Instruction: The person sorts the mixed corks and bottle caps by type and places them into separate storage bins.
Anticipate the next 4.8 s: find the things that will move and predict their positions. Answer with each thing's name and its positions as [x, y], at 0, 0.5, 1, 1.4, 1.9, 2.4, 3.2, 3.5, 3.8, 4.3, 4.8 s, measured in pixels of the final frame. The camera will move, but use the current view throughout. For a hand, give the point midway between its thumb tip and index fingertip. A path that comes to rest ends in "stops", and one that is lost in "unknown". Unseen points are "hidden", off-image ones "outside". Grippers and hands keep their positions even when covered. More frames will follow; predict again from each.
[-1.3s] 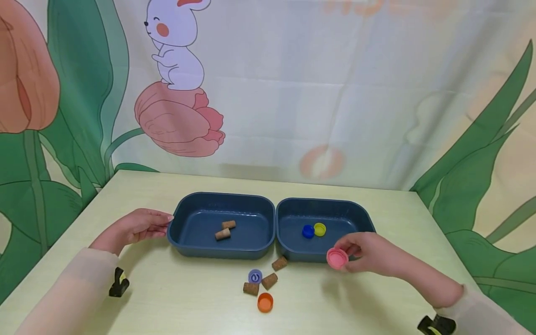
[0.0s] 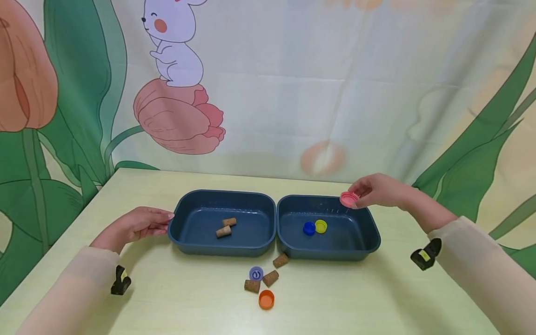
pink bottle cap: [349, 199] [344, 198] [341, 204] [339, 211] [338, 218] [336, 220] [336, 224] stops
right hand: [335, 198] [331, 195] [328, 201] [327, 207] [323, 214] [324, 215] [324, 219] [325, 220] [327, 214] [328, 202] [338, 200]

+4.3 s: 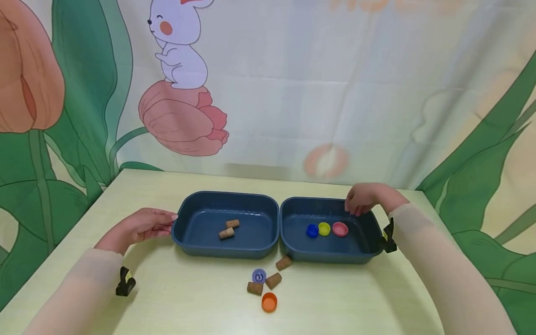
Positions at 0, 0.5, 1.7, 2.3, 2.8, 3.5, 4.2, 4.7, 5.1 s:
right hand: [332, 205] [342, 203] [331, 212] [314, 236] [291, 255] [275, 261] stops

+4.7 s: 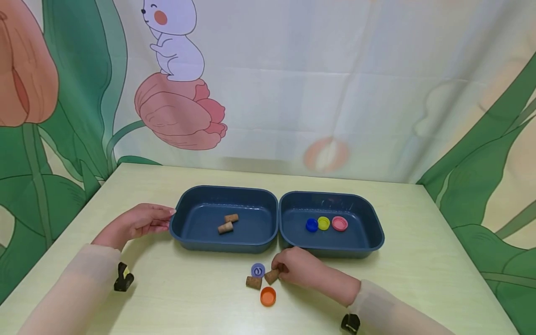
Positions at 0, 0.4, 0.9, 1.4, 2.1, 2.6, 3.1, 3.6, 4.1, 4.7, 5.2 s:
brown cork: [272, 275] [273, 273] [275, 263] [270, 247] [262, 210] [254, 192] [245, 178] [231, 174] [219, 181] [213, 193] [212, 199]
right hand: [271, 261] [272, 259] [274, 253] [271, 238] [263, 206] [255, 190] [249, 177] [234, 175] [223, 181] [216, 189] [216, 194]

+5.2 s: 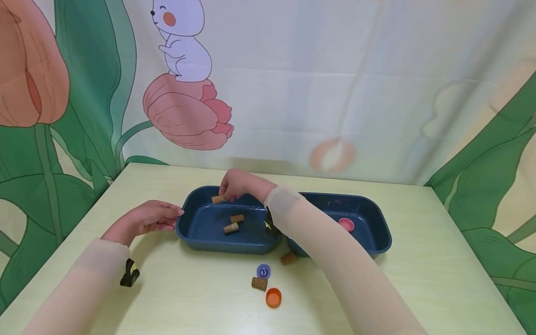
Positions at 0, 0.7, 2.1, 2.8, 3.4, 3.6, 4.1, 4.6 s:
brown cork: [219, 199] [220, 206] [223, 217] [211, 210] stops
right hand: [222, 194] [223, 201] [225, 208] [223, 202] [240, 187] [259, 191] [297, 208] [309, 230]

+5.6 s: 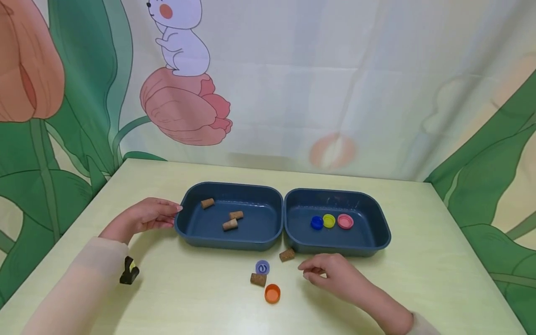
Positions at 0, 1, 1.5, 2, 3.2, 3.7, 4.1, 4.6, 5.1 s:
orange bottle cap: [272, 293] [272, 293] [272, 293] [273, 293] [296, 278] [313, 262] [322, 249] [326, 231] [325, 219]
right hand: [292, 262] [275, 279] [269, 279] [268, 282] [288, 267] [302, 254] [312, 243] [316, 226] [315, 214]

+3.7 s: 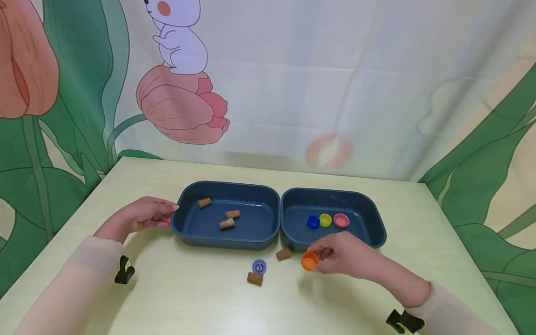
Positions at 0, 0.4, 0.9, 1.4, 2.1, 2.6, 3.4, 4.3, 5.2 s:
orange bottle cap: [310, 261] [319, 248] [323, 231] [322, 218] [322, 194] [320, 184] [313, 183] [300, 200] [298, 210]
right hand: [299, 253] [308, 242] [313, 225] [312, 213] [312, 192] [310, 182] [302, 181] [290, 195] [289, 204]

